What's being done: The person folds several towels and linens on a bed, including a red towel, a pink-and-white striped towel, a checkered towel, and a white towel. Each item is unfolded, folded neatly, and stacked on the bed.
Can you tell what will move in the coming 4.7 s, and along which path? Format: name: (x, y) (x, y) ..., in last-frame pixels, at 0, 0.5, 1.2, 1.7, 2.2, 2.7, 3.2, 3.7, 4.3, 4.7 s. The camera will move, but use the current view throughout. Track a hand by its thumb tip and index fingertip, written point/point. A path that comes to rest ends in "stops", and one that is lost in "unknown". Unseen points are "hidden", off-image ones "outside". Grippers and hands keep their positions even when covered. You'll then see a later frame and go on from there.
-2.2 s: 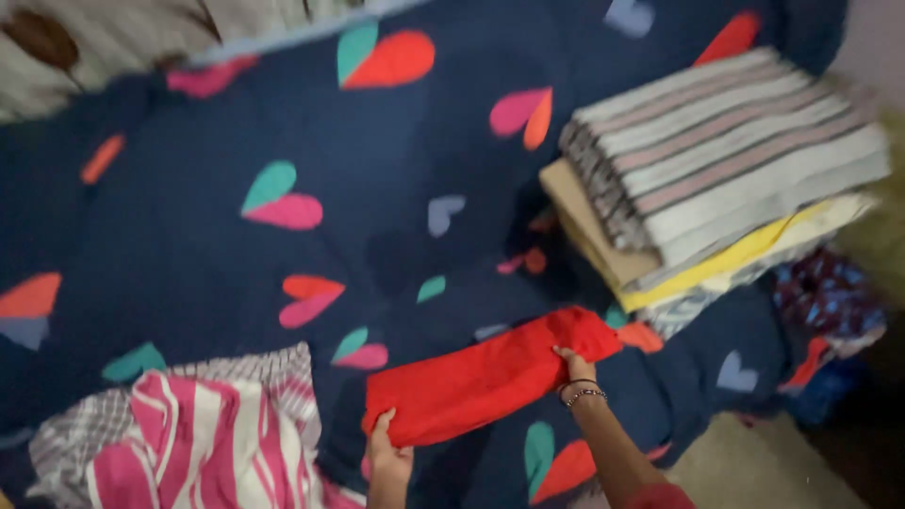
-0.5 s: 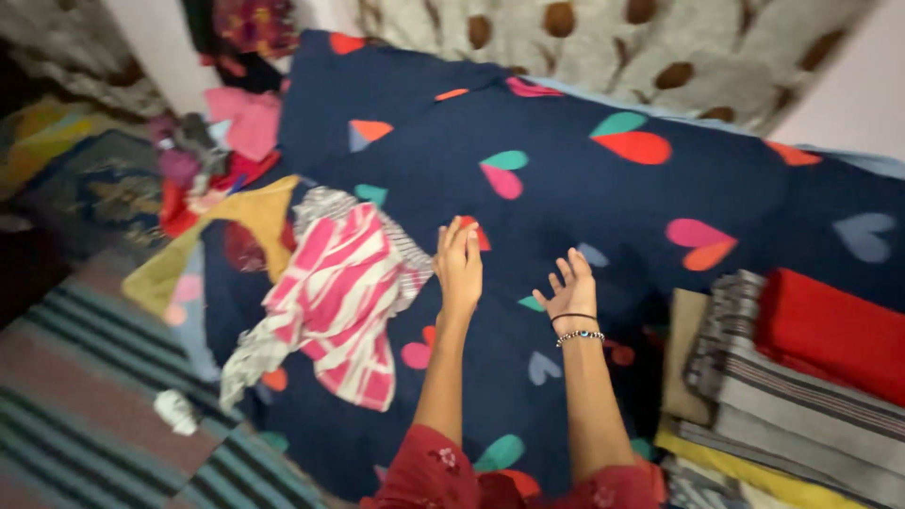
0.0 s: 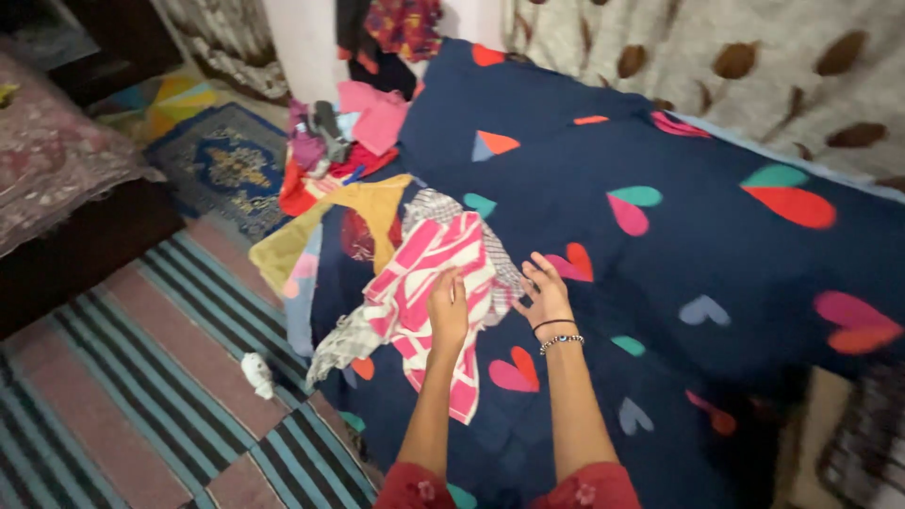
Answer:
pink-and-white striped towel: (431, 297) (449, 308) (468, 327) (464, 333) (458, 312) (446, 287) (484, 241) (532, 219) (556, 139) (562, 191)
left hand: (459, 279)/(460, 269) (414, 264)/(415, 264) (405, 289)/(391, 287) (400, 298)/(391, 286) (401, 267)/(399, 267) (453, 186)/(459, 188) (521, 72)/(530, 78) (473, 23)/(479, 19) outside (522, 4)/(532, 7)
right hand: (533, 273)/(534, 257) (467, 234)/(469, 221) (432, 299)/(437, 290) (429, 284)/(438, 278) (433, 305)/(442, 297) (432, 193)/(438, 182) (481, 208)/(490, 206) (578, 229)/(596, 231) (634, 163)/(650, 167) (663, 99)/(680, 100)

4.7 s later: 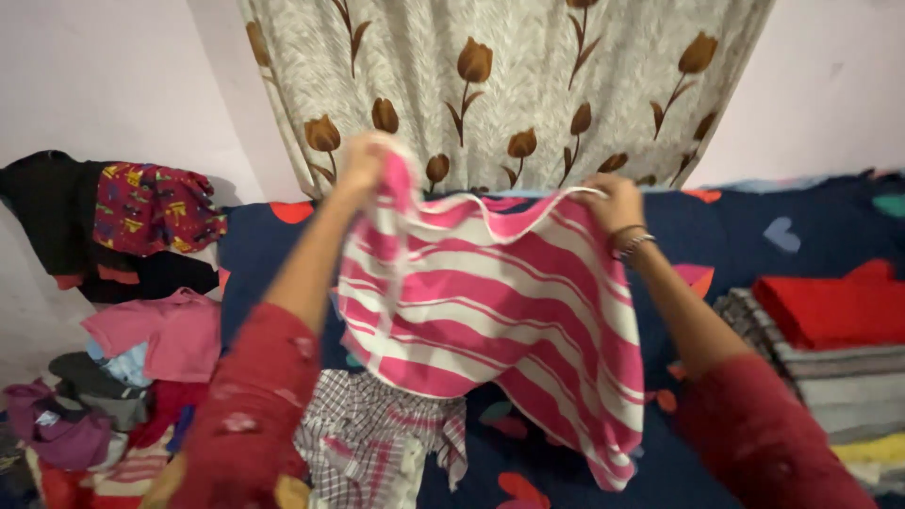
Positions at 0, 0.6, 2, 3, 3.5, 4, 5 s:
pink-and-white striped towel: (495, 304) (512, 316) (476, 345) (478, 313) (520, 378) (491, 393) (501, 362)
left hand: (384, 153)/(394, 153) (488, 180)/(498, 172) (394, 216)/(394, 209) (435, 232)/(439, 230) (496, 263)/(494, 258) (489, 278)/(493, 270) (499, 310)/(489, 309)
right hand: (574, 195)/(583, 192) (533, 251)/(532, 247) (538, 282)/(545, 274) (580, 263)/(580, 267) (508, 258)/(507, 254) (500, 294)/(491, 261) (550, 253)/(547, 225)

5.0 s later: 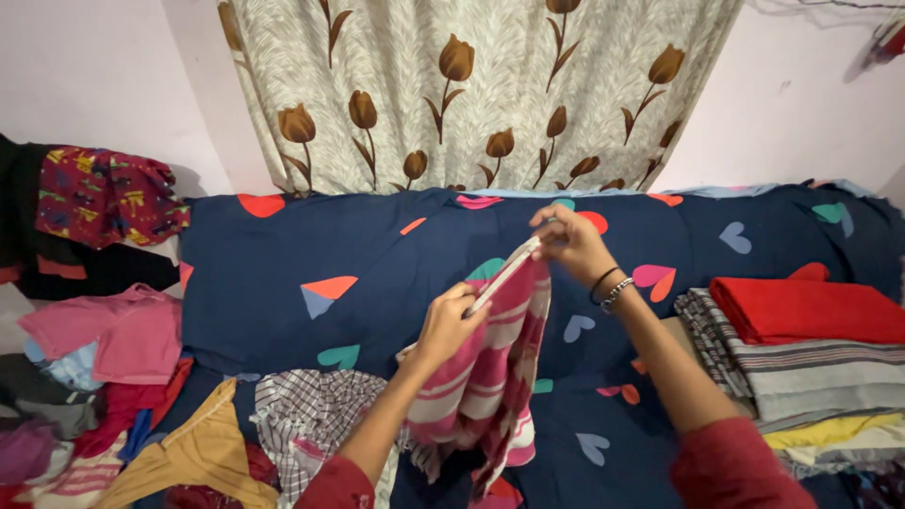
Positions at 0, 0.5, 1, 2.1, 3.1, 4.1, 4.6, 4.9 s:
pink-and-white striped towel: (488, 361) (500, 384) (512, 371) (580, 321) (561, 281) outside outside outside
left hand: (486, 308)/(476, 307) (520, 299)/(507, 302) (507, 328)/(499, 324) (463, 416)/(450, 399) (404, 164)/(405, 161) outside outside (416, 459)/(409, 449)
right hand: (537, 252)/(535, 225) (551, 233)/(543, 227) (555, 220)/(548, 215) (694, 153)/(694, 141) (822, 231)/(830, 221) outside outside (692, 484)/(690, 482)

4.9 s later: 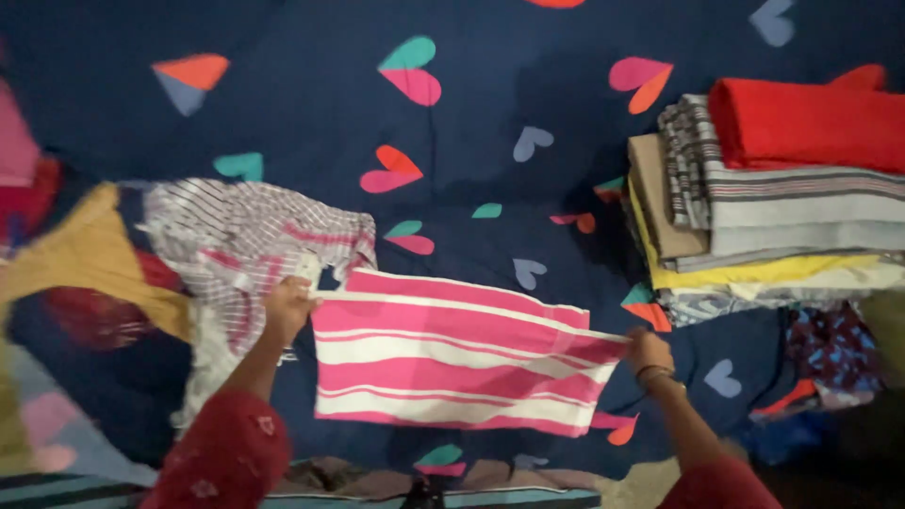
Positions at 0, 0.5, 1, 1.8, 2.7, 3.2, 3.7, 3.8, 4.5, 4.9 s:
pink-and-white striped towel: (455, 356) (466, 352) (467, 335) (484, 334) (527, 334) (551, 339) (581, 345) (585, 348) (756, 293) outside
left hand: (322, 299)/(315, 289) (371, 293)/(363, 292) (361, 256)/(361, 244) (348, 358)/(350, 357) (441, 354)/(443, 334) (605, 376)/(606, 358) (555, 333)/(531, 322) (542, 330)/(520, 322) (678, 266)/(669, 261) (845, 90)/(802, 79)
right hand: (625, 335)/(624, 332) (571, 324)/(580, 304) (585, 327)/(591, 316) (619, 418)/(619, 417) (434, 305)/(413, 300) (598, 294)/(588, 288) (626, 339)/(633, 342) (626, 337)/(630, 341) (814, 275)/(822, 247) outside

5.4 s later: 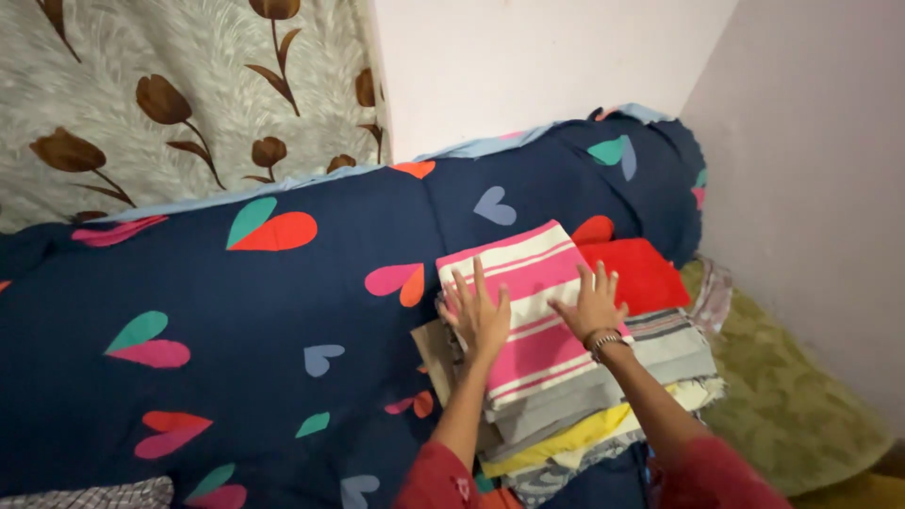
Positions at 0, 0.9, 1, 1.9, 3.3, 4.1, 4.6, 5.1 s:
pink-and-white striped towel: (530, 308) (505, 318) stops
checkered fringed towel: (99, 496) (99, 496) (99, 496) outside outside outside outside outside
left hand: (507, 287)/(476, 257) outside outside outside outside outside outside outside
right hand: (550, 304)/(581, 266) outside/(213, 494) outside outside outside outside outside outside

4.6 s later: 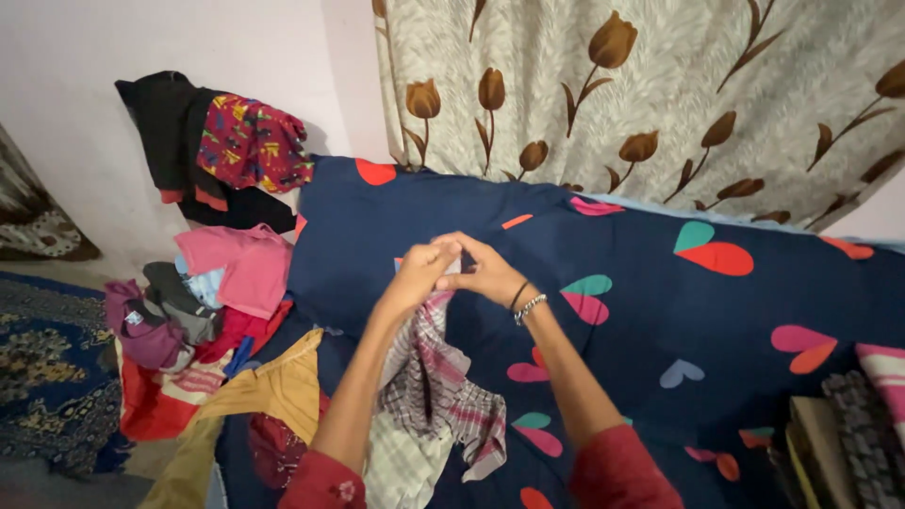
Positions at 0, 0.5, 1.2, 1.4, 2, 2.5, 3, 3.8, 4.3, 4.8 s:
checkered fringed towel: (438, 368) (419, 362) (437, 285) (434, 313) (434, 320) (457, 315) (433, 256) (476, 330) (490, 288) (468, 325)
left hand: (458, 245)/(454, 271) (426, 243)/(418, 208) (380, 294)/(378, 287) (440, 254)/(432, 229) (447, 206)/(437, 198) (457, 275)/(466, 279) (327, 114)/(326, 112) (458, 219)/(453, 204) (403, 243)/(401, 233) (488, 229)/(493, 204)
right hand: (439, 284)/(437, 244) (429, 203)/(433, 201) (555, 124)/(554, 131) (497, 136)/(494, 135) (441, 163)/(446, 169) (439, 165)/(439, 170) (583, 157)/(579, 160) (502, 189)/(506, 178) (664, 173)/(679, 167) (503, 227)/(514, 192)

